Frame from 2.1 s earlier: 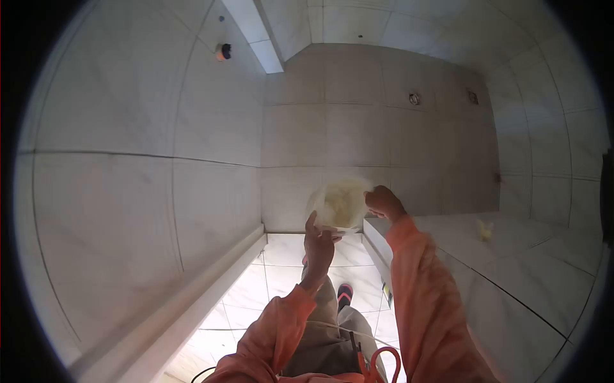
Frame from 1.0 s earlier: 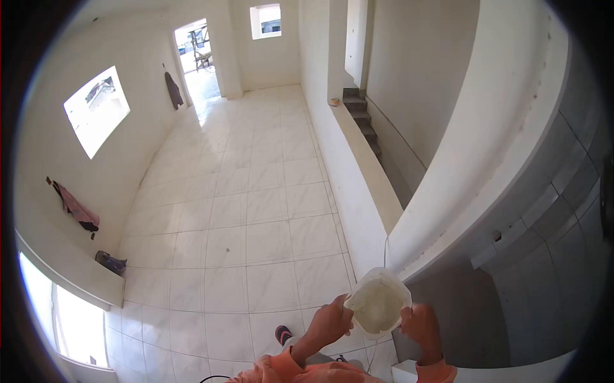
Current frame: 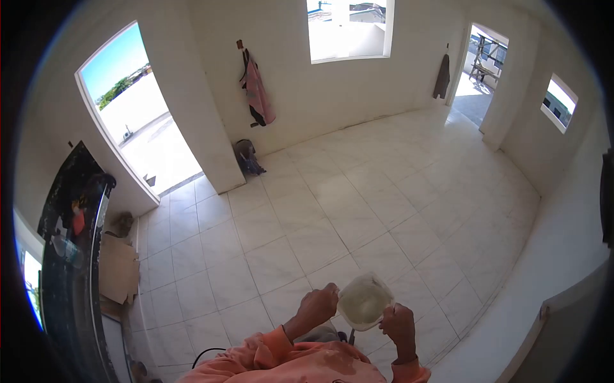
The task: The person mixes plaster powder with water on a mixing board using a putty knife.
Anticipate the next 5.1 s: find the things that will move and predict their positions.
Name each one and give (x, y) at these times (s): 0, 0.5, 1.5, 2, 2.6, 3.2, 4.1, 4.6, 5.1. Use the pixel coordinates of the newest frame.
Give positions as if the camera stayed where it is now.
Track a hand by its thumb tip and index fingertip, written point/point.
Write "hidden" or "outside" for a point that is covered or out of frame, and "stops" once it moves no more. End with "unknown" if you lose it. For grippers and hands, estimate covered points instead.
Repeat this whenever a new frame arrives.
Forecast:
translucent plastic water container: (365, 302) (424, 199) (474, 108) (474, 96) (467, 80) (469, 74) (480, 73) (487, 75) (491, 76)
left hand: (335, 294)/(334, 293) (406, 192)/(402, 196) (465, 105)/(464, 106) (468, 92)/(468, 92) (462, 77)/(462, 77) (465, 71)/(465, 72) (477, 70)/(476, 70) (484, 72)/(484, 72) (488, 73)/(488, 73)
right hand: (388, 307)/(386, 317) (443, 199)/(443, 209) (482, 108)/(483, 113) (480, 98)/(480, 102) (471, 83)/(472, 86) (473, 77)/(473, 79) (483, 75)/(483, 77) (490, 76)/(490, 78) (493, 77)/(493, 79)

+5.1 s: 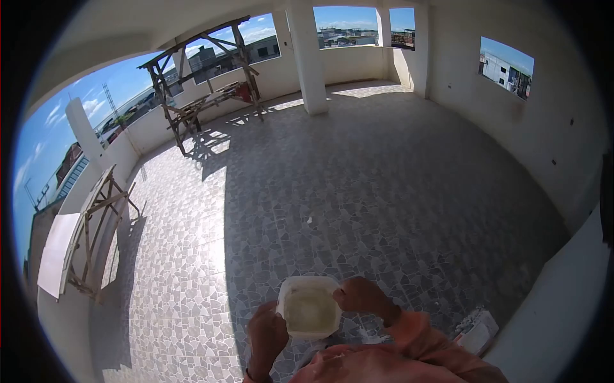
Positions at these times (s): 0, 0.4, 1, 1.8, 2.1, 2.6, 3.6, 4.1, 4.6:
translucent plastic water container: (310, 307) (282, 202) (265, 123) (262, 102) (255, 90) (246, 80) (234, 77) (225, 75) (220, 77)
left hand: (278, 317)/(279, 323) (259, 201)/(260, 206) (251, 125)/(251, 128) (251, 98)/(251, 100) (246, 88)/(246, 89) (239, 79)/(239, 80) (233, 77)/(230, 75) (225, 77)/(224, 76) (222, 77)/(222, 77)
right hand: (334, 292)/(346, 300) (303, 193)/(310, 205) (286, 116)/(283, 129) (268, 104)/(262, 107) (264, 92)/(258, 94) (254, 79)/(250, 82) (240, 78)/(237, 80) unknown

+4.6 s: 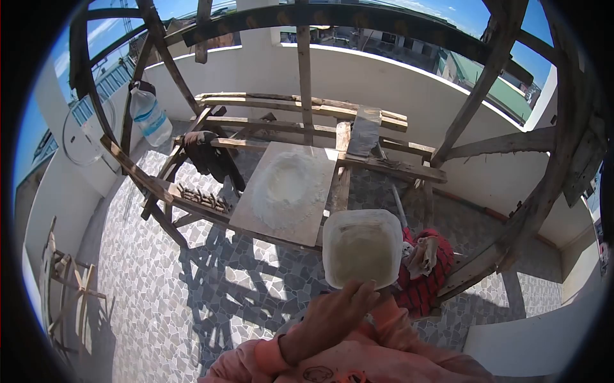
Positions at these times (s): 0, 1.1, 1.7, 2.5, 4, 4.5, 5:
translucent plastic water container: (362, 249) (300, 166) (294, 172) (289, 175) (288, 175) (305, 195) (305, 195)
left hand: (372, 303)/(371, 286) (293, 190)/(293, 183) (293, 189)/(292, 187) (288, 188)/(287, 186) stops

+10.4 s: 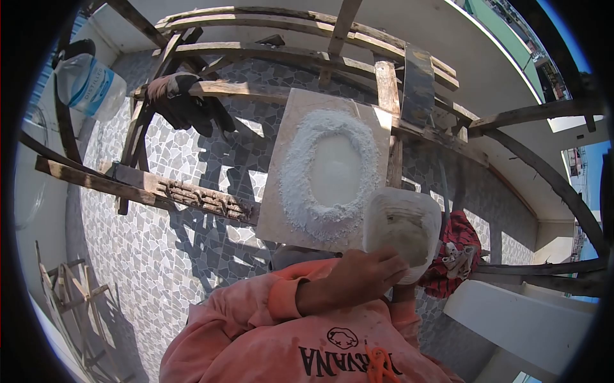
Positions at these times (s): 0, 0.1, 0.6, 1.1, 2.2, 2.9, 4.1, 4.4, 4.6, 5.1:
translucent plastic water container: (402, 234) (404, 234) (405, 239) (406, 241) (425, 253) (426, 262) (445, 121) (450, 88) (446, 77) (434, 68)
left hand: (401, 278)/(401, 268) (402, 278)/(402, 269) (403, 283)/(404, 275) (403, 285)/(404, 277) (402, 296)/(409, 278) (390, 298)/(399, 289) (461, 134)/(454, 128) (466, 91)/(460, 88) (461, 81)/(456, 77) (443, 71)/(438, 68)

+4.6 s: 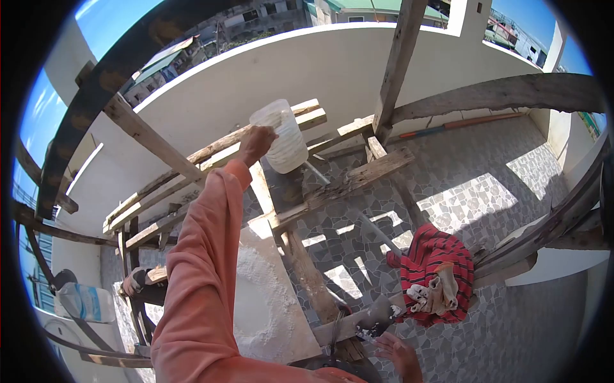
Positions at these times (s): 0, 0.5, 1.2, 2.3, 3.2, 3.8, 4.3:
plaster-stained metal putty knife: hidden hidden hidden (387, 308) (387, 308) (384, 310) (405, 296)
left hand: (277, 137)/(272, 137) (263, 142)/(258, 143) (261, 193)/(251, 173) outside/(253, 378) outside/(259, 374) outside/(260, 375) outside/(255, 375)
right hand: (399, 343)/(386, 335) (399, 337)/(386, 330) (399, 331)/(401, 330) (378, 325)/(382, 325) (372, 322)/(397, 313) (367, 316)/(390, 297) (378, 307)/(394, 289)

